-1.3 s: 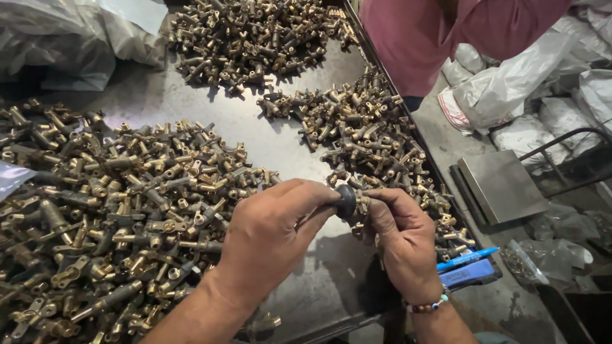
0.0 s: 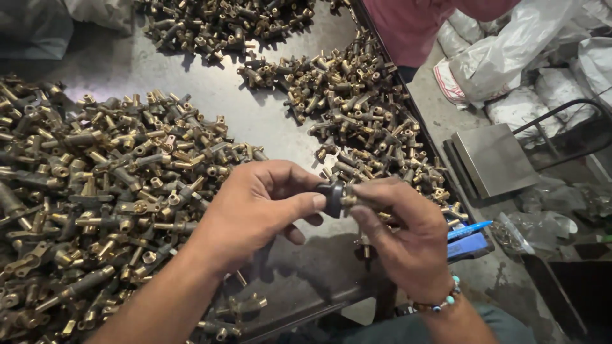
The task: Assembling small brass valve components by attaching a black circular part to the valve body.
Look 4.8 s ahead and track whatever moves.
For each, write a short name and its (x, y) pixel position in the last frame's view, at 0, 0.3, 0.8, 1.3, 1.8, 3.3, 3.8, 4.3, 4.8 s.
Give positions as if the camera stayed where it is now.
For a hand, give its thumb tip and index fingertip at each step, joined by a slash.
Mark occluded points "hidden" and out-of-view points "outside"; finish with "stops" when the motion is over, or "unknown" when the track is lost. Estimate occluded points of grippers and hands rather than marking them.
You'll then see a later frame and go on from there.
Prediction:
black circular part with stem: (334, 199) (331, 181) (320, 202) (321, 175) (337, 196) (323, 177) (345, 204) (345, 214) (351, 216)
small brass valve body: hidden hidden hidden (352, 176) (358, 203) hidden hidden hidden hidden
small brass valve body: hidden hidden hidden hidden hidden (359, 179) (365, 210) (366, 216) (373, 217)
left hand: (318, 204)/(326, 194) (320, 195)/(317, 186) (310, 210)/(303, 204) (308, 185)/(303, 169) (324, 200)/(324, 183) (311, 189)/(304, 177) (329, 210)/(330, 194) (328, 221)/(334, 203) (326, 225)/(331, 218)
right hand: (354, 211)/(356, 193) (416, 170)/(403, 180) (334, 155)/(324, 145) (355, 188)/(354, 170) (359, 215)/(355, 192) (367, 187)/(368, 177) (374, 205)/(356, 215) (364, 221)/(367, 214) (379, 203)/(371, 214)

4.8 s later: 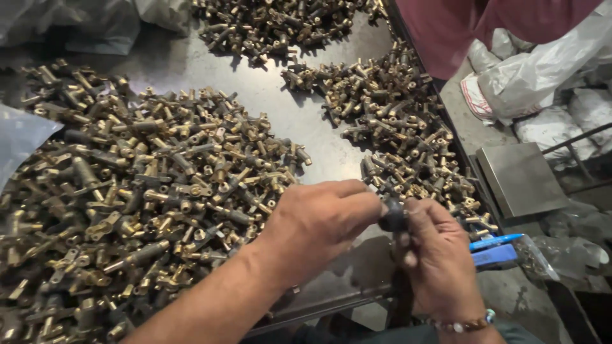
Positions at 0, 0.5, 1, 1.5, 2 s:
black circular part with stem: (392, 215) (374, 229) (379, 220) (365, 180) (381, 189)
small brass valve body: hidden hidden hidden (393, 176) (398, 194)
left hand: (366, 222)/(373, 216) (359, 230)/(359, 222) (361, 231)/(358, 219) (353, 192)/(344, 184) (365, 196)/(364, 179)
right hand: (413, 206)/(404, 217) (400, 153)/(408, 135) (380, 167)/(368, 154) (403, 194)/(399, 182) (408, 206)/(409, 188)

